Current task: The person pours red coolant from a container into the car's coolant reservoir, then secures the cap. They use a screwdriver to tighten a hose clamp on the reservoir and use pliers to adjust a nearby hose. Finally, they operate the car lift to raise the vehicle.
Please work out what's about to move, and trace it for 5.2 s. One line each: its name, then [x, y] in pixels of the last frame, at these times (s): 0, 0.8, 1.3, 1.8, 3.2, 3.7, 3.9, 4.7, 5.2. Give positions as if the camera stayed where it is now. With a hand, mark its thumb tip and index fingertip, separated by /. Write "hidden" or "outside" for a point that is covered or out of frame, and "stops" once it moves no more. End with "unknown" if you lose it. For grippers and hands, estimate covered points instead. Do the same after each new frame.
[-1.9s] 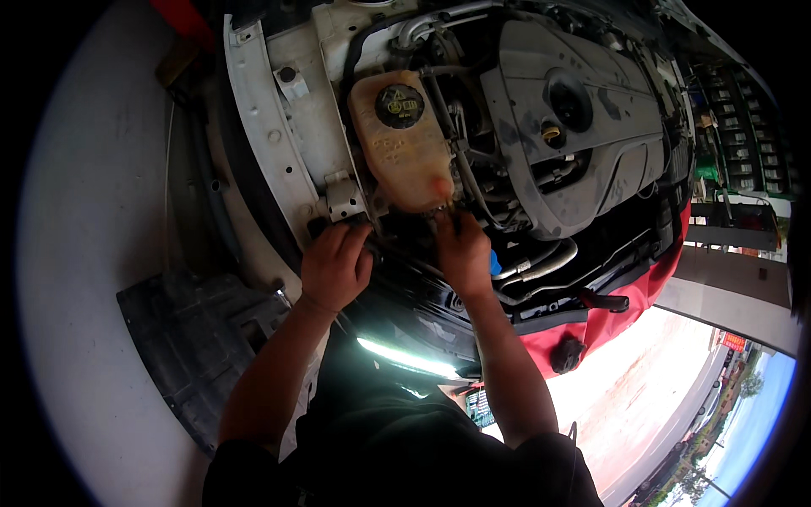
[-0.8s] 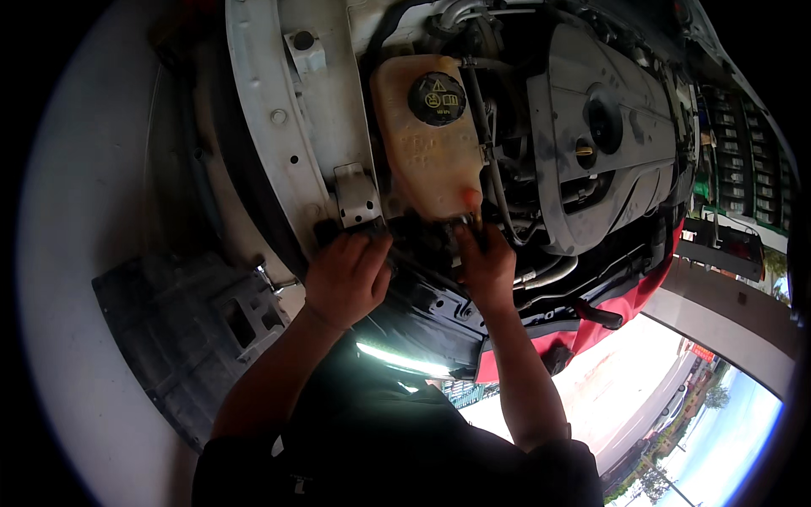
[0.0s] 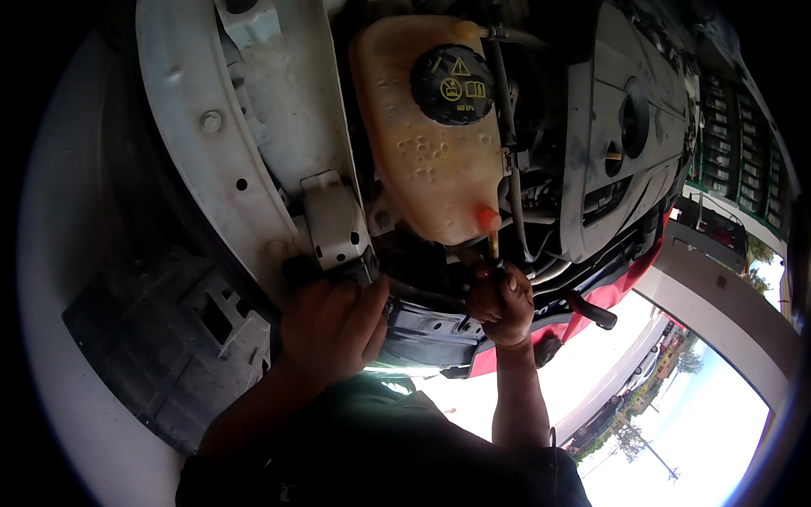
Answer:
black rag: [546, 347] [546, 347] [546, 347] [546, 347] [546, 347] [546, 347] [546, 347] [483, 228] [481, 242]
black rubber coolant hose: [498, 275] [488, 279] [490, 271] [492, 264] [490, 245] [488, 269] stops
left hand: [374, 314]/[381, 281] [369, 314]/[379, 284] [365, 310]/[379, 284] [374, 316]/[381, 286] [361, 309]/[373, 288] [355, 290]/[372, 280] [343, 284]/[358, 274] [370, 369]/[376, 343] [383, 227]/[404, 172]
right hand: [518, 277]/[477, 270] [524, 273]/[490, 271] [512, 258]/[476, 266] [502, 258]/[484, 269] [487, 249]/[463, 248] [564, 320]/[532, 290] [545, 326]/[555, 315] [461, 251]/[495, 219] [477, 265]/[496, 253]

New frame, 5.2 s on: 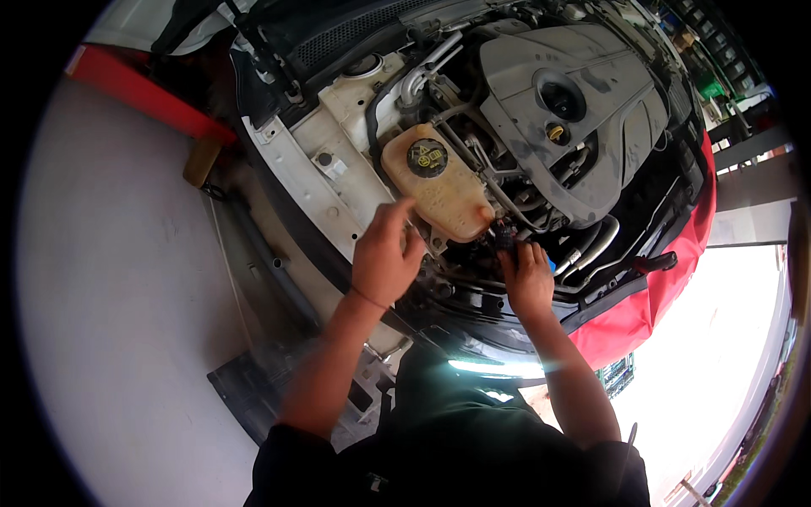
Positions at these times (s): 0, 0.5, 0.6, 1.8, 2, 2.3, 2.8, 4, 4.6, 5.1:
black rag: [504, 237] [501, 234] [501, 235] [575, 362] [586, 354] [631, 315] stops
left hand: [417, 233]/[413, 204] [448, 171]/[416, 143] [447, 171]/[417, 143] [568, 373]/[576, 349] [577, 375]/[584, 350] [534, 384]/[541, 350] [489, 381]/[482, 348] [480, 348]/[495, 328] [536, 420]/[540, 409] [580, 409]/[583, 398]
right hand: [507, 253]/[518, 240] [498, 250]/[511, 232] [498, 252]/[511, 232] [588, 356]/[578, 355] [603, 339]/[597, 339] [651, 304]/[656, 298] [548, 282]/[545, 270] [521, 365]/[538, 346] [538, 465]/[534, 465] [649, 472]/[647, 467]

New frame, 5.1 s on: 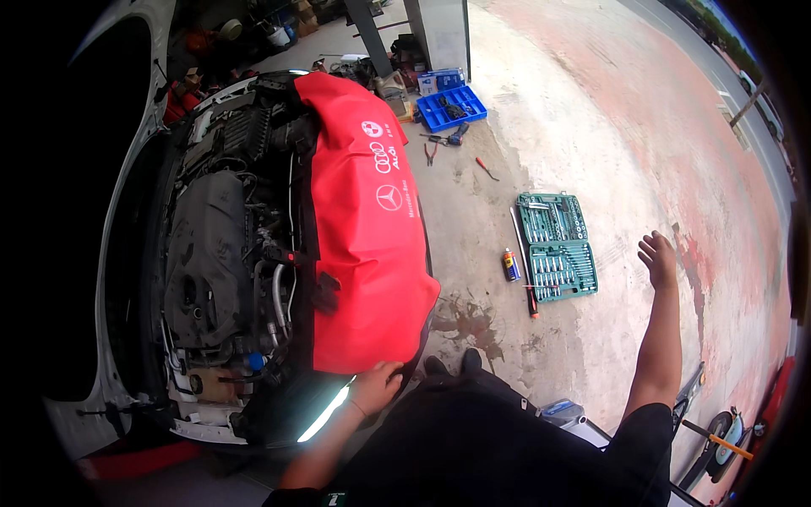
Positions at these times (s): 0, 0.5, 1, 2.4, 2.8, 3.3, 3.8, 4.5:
red-handled pliers: [430, 153] [430, 153] [430, 153] [496, 146] [402, 155] [348, 279] [304, 325] [319, 306]
left hand: [401, 378]/[400, 364] [457, 282]/[462, 281] [452, 176]/[443, 173] [461, 110]/[462, 119] [387, 178]/[388, 185] [382, 331]/[379, 328] [271, 366]/[278, 359] [260, 360]/[261, 353]
right hand: [658, 239]/[653, 237] [611, 249]/[612, 256] [507, 176]/[508, 181] [487, 115]/[480, 114] [430, 129]/[410, 134] [350, 289]/[328, 301] [296, 347]/[274, 343] [282, 357]/[265, 346]

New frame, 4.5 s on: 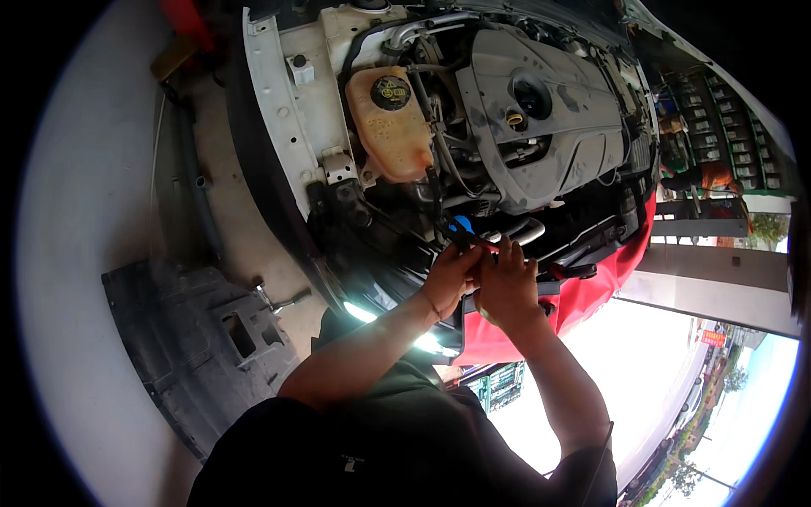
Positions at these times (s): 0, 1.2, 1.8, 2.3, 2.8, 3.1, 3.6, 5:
black rag: [545, 308] [545, 308] [545, 308] [545, 308] [545, 308] [545, 308] [545, 308] [512, 328]
red-handled pliers: [471, 240] [468, 255] [488, 203] [480, 191] [476, 184] [477, 190] [499, 251] [566, 285]
left hand: [476, 249]/[483, 248] [452, 257]/[459, 264] [438, 230]/[434, 207] [444, 225]/[434, 192] [444, 227]/[433, 191] [445, 228]/[436, 192] [443, 239]/[441, 216] [498, 326]/[489, 317]
right hand: [484, 283]/[490, 251] [495, 268]/[491, 247] [516, 215]/[499, 203] [516, 197]/[490, 190] [512, 190]/[490, 186] [502, 200]/[482, 193] [513, 273]/[505, 264] [552, 298]/[558, 293]

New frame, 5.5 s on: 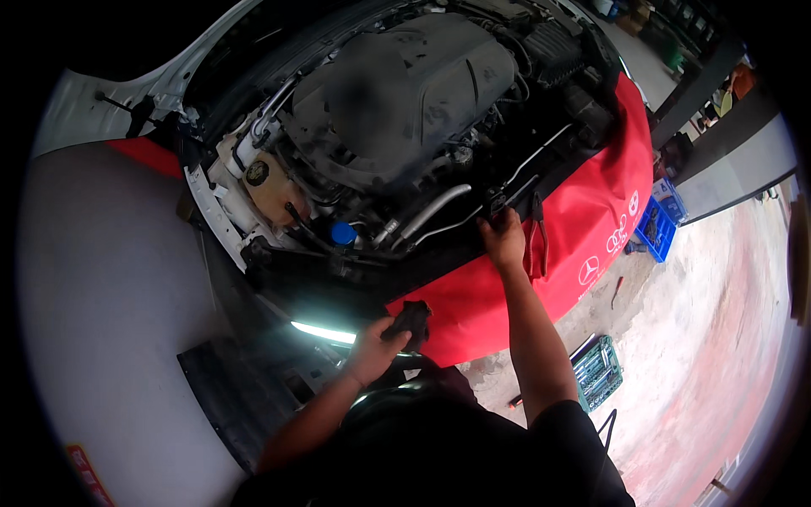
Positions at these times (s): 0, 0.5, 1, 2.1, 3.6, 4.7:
black rag: [409, 324] [396, 320] [365, 302] hidden [537, 351] [537, 351]
black and red work light: [495, 207] [496, 212] [491, 204] [478, 205] stops
left hand: [409, 334]/[402, 324] [408, 338]/[400, 326] [382, 321]/[379, 308] [360, 361]/[351, 336] [334, 376]/[335, 370] [576, 323]/[571, 311]
right hand: [484, 224]/[502, 205] [484, 228]/[500, 212] [500, 228]/[516, 212] [539, 258]/[559, 244] [515, 406]/[519, 405] [658, 366]/[639, 349]

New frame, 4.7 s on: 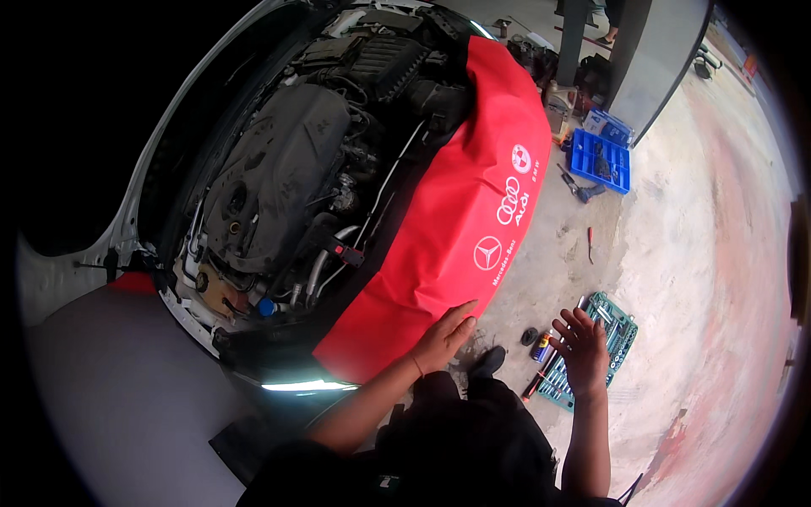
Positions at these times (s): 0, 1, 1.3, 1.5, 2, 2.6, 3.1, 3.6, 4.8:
left hand: [465, 316]/[470, 302] [583, 95]/[577, 98] [565, 65]/[553, 52] outside outside [482, 20]/[470, 18] [442, 13]/[436, 20] [401, 25]/[397, 29] outside
right hand: [600, 322]/[572, 311] [657, 103]/[640, 108] [623, 59]/[614, 64] [603, 34]/[596, 39] [569, 8]/[566, 13] [476, 25]/[478, 31] [471, 16]/[473, 20] outside outside

